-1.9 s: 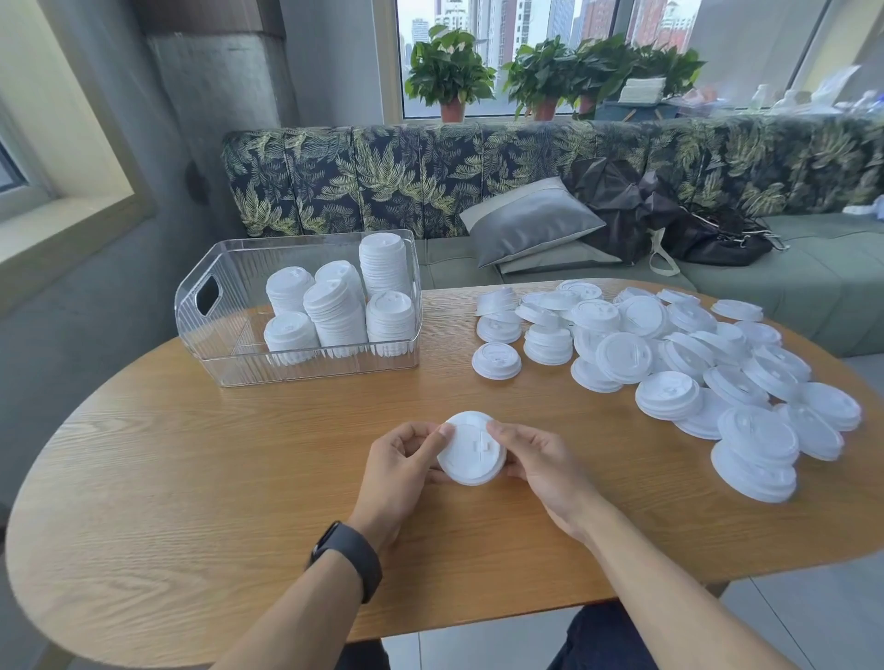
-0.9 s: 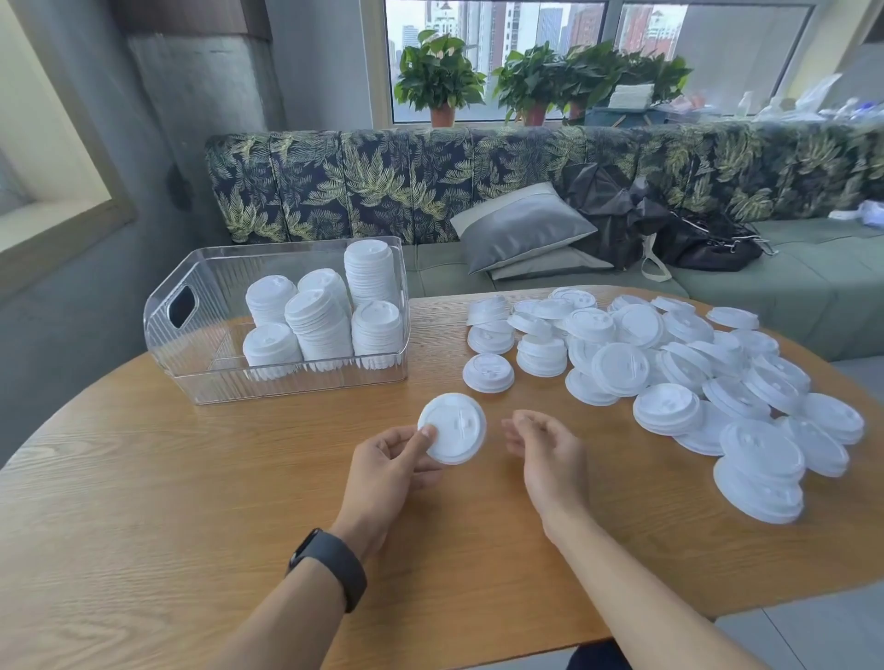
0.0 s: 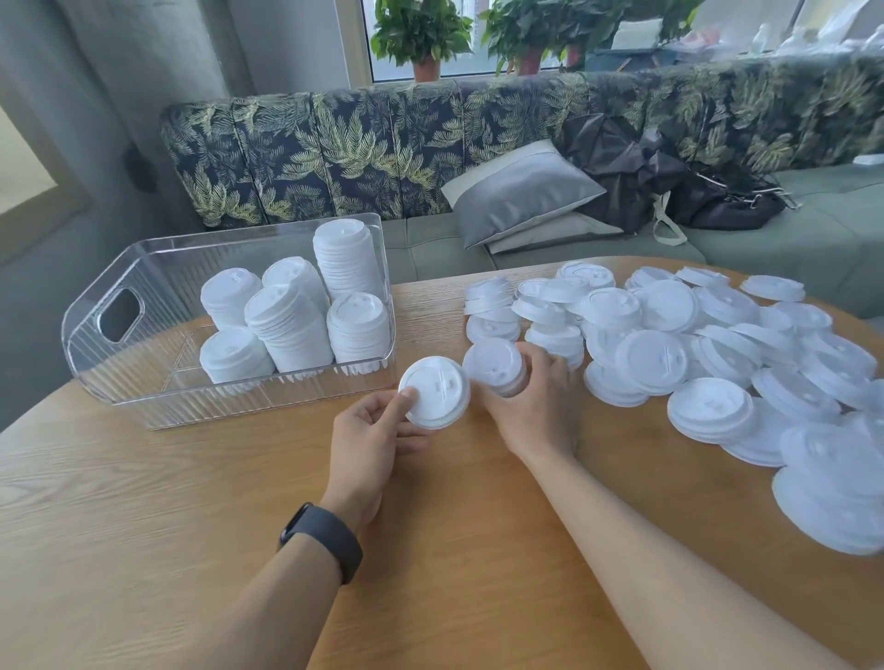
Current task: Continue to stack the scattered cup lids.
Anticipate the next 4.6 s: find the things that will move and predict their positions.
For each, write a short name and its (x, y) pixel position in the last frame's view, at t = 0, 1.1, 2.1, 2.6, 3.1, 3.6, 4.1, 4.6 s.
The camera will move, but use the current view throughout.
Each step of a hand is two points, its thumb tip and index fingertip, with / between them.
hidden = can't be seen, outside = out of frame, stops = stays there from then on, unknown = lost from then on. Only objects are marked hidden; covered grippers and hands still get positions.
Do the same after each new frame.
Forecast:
stack of white cup lids: (434, 392) (442, 494) (471, 510) (470, 515) (467, 520) (471, 519) (456, 461) (459, 400)
small stack of white cup lids: (495, 366) (511, 497) hidden hidden hidden hidden hidden hidden
left hand: (410, 392)/(416, 402) (406, 492)/(430, 498) (430, 500)/(442, 504) (436, 499)/(442, 500) (432, 495)/(439, 504) (444, 505)/(446, 515) (432, 458)/(434, 470) (439, 392)/(439, 406)
right hand: (469, 384)/(511, 350) (530, 533)/(520, 455) (519, 498)/(492, 480) (491, 519)/(485, 483) (499, 503)/(482, 491) (504, 499)/(487, 491) (537, 453)/(537, 447) (541, 364)/(572, 338)

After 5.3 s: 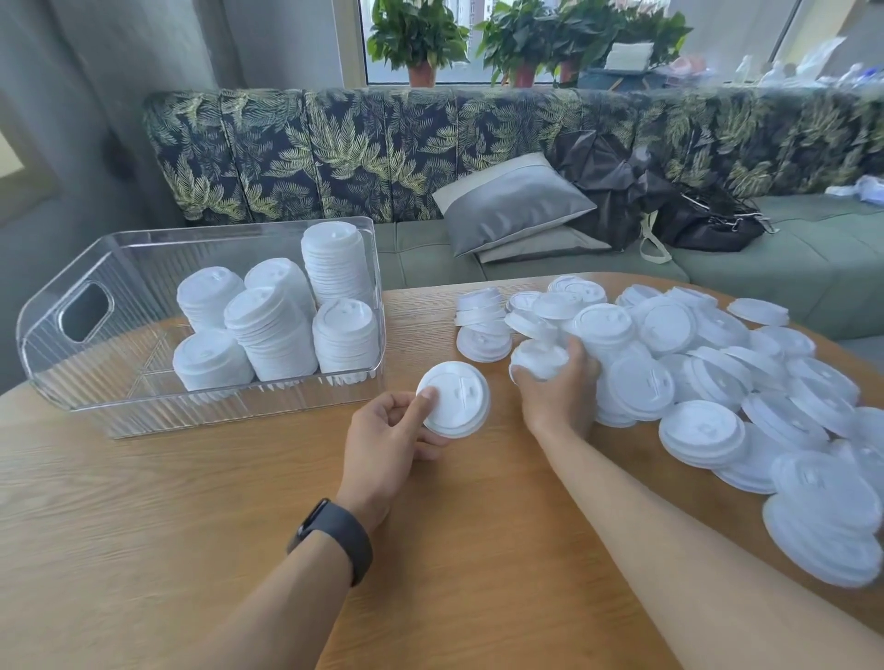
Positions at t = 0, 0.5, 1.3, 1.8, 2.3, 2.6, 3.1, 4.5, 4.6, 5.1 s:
stack of white cup lids: (453, 399) (449, 424) (429, 489) (438, 487) (447, 495) (453, 493) (454, 497) (466, 528) (465, 529) (451, 544)
small stack of white cup lids: (539, 359) (530, 428) (536, 474) stops
thin stack of white cup lids: (535, 374) (530, 448) (508, 522) (505, 504) (501, 488) (491, 485) hidden hidden hidden hidden
left hand: (433, 389)/(433, 406) (424, 419)/(427, 438) (396, 494)/(412, 523) (402, 495)/(416, 508) (412, 497)/(428, 509) (415, 497)/(430, 502) (414, 500)/(427, 497) (431, 507)/(429, 507) (431, 507)/(434, 507) (421, 507)/(426, 508)
right hand: (518, 364)/(564, 335) (492, 458)/(543, 406) (523, 513)/(535, 482) (519, 511)/(503, 467) (528, 476)/(490, 461) (510, 493)/(485, 470) (496, 520)/(485, 497) (496, 502)/(471, 485) (492, 498)/(470, 488) (479, 510)/(460, 506)

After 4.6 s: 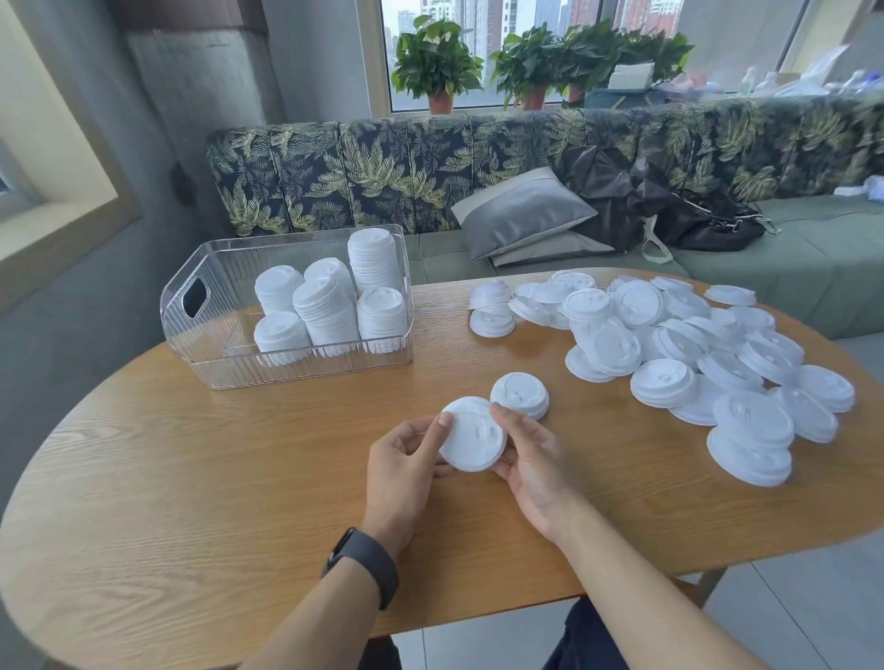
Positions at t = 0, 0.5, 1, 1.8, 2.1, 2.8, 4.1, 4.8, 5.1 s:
stack of white cup lids: (471, 434) (461, 443) (461, 421) (449, 389) (449, 383) (440, 397) (473, 415) (472, 416) (470, 428)
small stack of white cup lids: (519, 395) (519, 395) (519, 395) (519, 394) (517, 391) (499, 392) hidden hidden hidden
left hand: (446, 416)/(449, 422) (439, 416)/(444, 423) (442, 417)/(448, 424) (429, 391)/(437, 401) (429, 383)/(437, 394) (418, 401)/(431, 419) (443, 411)/(462, 418) (446, 410)/(450, 413) (446, 407)/(454, 417)
right hand: (489, 409)/(475, 410) (479, 415)/(468, 420) (486, 412)/(476, 410) (504, 403)/(544, 380) (492, 400)/(543, 380) (512, 409)/(522, 390) (510, 420)/(505, 413) (489, 415)/(495, 405) (491, 416)/(488, 412)

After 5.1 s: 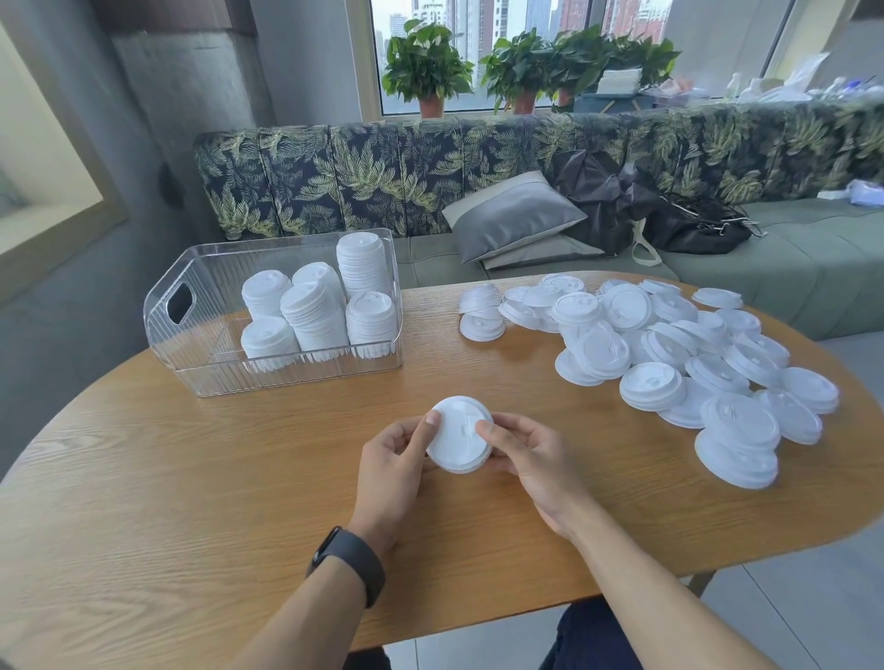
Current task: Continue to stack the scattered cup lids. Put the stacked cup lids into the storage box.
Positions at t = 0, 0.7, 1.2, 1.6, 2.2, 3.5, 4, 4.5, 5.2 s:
stack of white cup lids: (459, 434) (458, 442) (459, 448) (478, 420) (468, 419) (391, 447) (402, 445) (394, 406) (373, 295)
left hand: (434, 413)/(443, 423) (439, 418)/(442, 423) (444, 422)/(441, 428) (458, 426)/(451, 430) (449, 427)/(444, 429) (415, 477)/(380, 398) (417, 484)/(385, 428) (411, 444)/(385, 398) (383, 316)/(362, 283)
right hand: (479, 421)/(477, 418) (480, 422)/(473, 421) (479, 419)/(464, 415) (507, 404)/(491, 412) (493, 419)/(485, 410) (399, 410)/(382, 429) (404, 399)/(393, 426) (429, 372)/(399, 389) (411, 367)/(407, 380)

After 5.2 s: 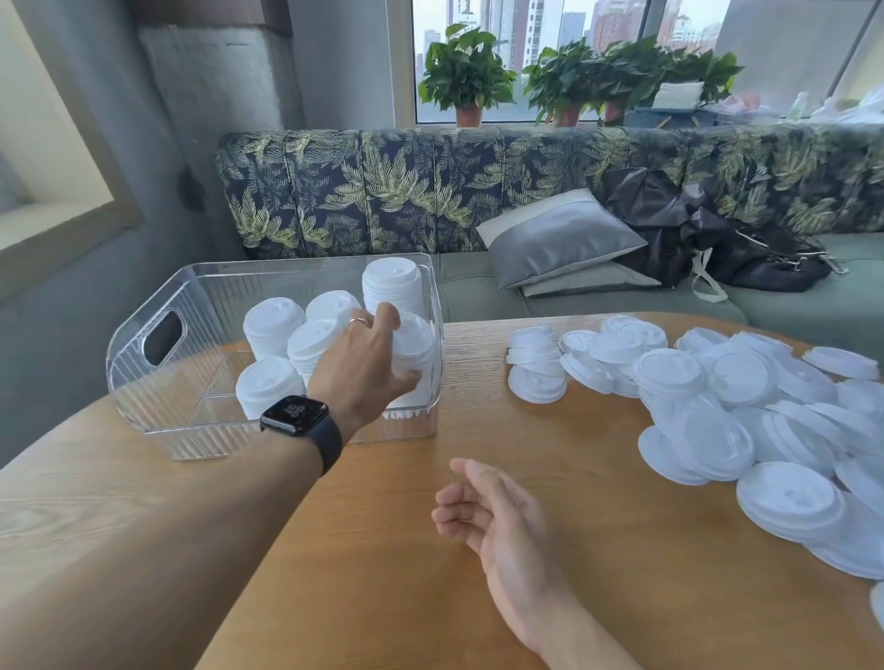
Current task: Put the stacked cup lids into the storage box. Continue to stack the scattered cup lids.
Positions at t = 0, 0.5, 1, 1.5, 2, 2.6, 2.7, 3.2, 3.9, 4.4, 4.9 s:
small stack of white cup lids: (587, 372) (587, 372) (587, 372) (587, 372) (587, 369) (541, 479) (532, 498) (476, 467) (478, 450) (475, 459) (477, 516)
small stack of white cup lids: (537, 384) (537, 384) (537, 384) (537, 384) (537, 384) (537, 384) (537, 384) (537, 384) (538, 380) (562, 437) (589, 483)
loose pile of white cup lids: (535, 354) (535, 354) (535, 354) (535, 354) (535, 354) (535, 354) (535, 354) (535, 354) (536, 352) (555, 395) (563, 415)
left hand: (418, 371)/(393, 327) (417, 369)/(390, 331) (446, 429)/(426, 483) (471, 452)/(440, 497) (473, 426)/(454, 470) (503, 483)/(487, 463) (545, 546)/(495, 452) (503, 509)/(454, 432) (504, 490)/(464, 413) (499, 498)/(458, 425) (503, 564)/(454, 473)
right hand: (459, 464)/(448, 471) (469, 479)/(447, 477) (503, 477)/(497, 487) (588, 425)/(586, 419) (587, 379)/(581, 385) (573, 461)/(557, 472) (559, 468)/(556, 491) (575, 431)/(561, 450) (513, 383)/(586, 351) (533, 441)/(614, 400) (556, 511)/(624, 454)

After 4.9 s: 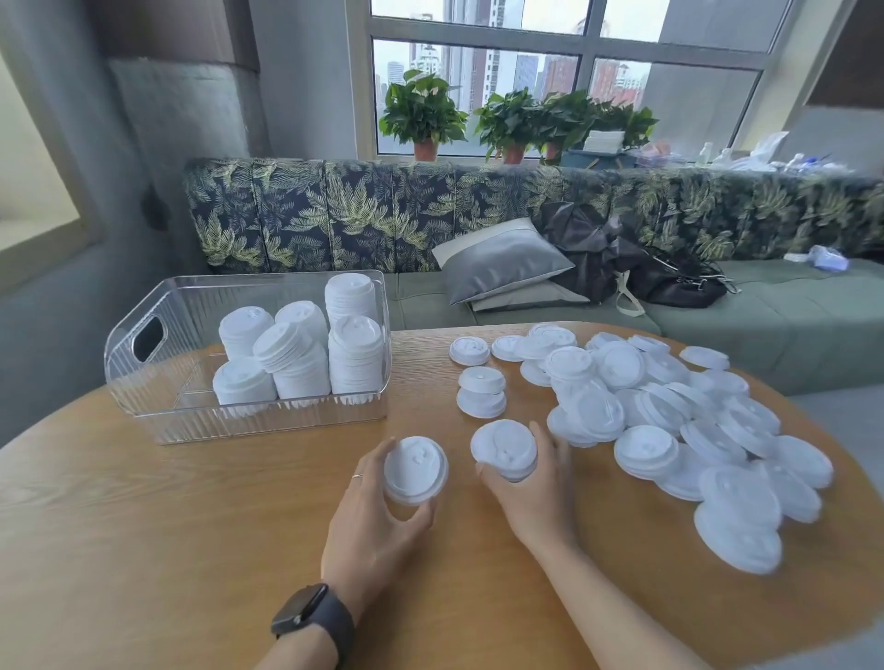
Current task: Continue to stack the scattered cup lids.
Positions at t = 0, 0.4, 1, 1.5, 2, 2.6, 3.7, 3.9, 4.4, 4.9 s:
small stack of white cup lids: (414, 470) (413, 472) (420, 472) (447, 491) (453, 496) (455, 501) (438, 464) (430, 451) (435, 445) (434, 463)
small stack of white cup lids: (504, 446) (505, 456) (470, 450) (479, 484) hidden hidden hidden hidden hidden hidden
small stack of white cup lids: hidden hidden (504, 446) (504, 446) (504, 446) (504, 446) (504, 446) (500, 447) (497, 436) (487, 450)
left hand: (433, 502)/(397, 436) (432, 508)/(393, 445) (441, 508)/(396, 439) (460, 536)/(433, 456) (469, 538)/(448, 465) (431, 482)/(429, 494) (417, 471)/(411, 468) (408, 457)/(405, 455) (412, 448)/(408, 446) (406, 466)/(409, 464)
right hand: (476, 465)/(529, 423) (477, 493)/(524, 426) (493, 467)/(484, 445) (491, 471)/(476, 456) (487, 469)/(464, 465) (475, 480)/(466, 467) (490, 464)/(496, 451) (500, 453)/(522, 432) (475, 452)/(514, 415) (473, 482)/(510, 428)

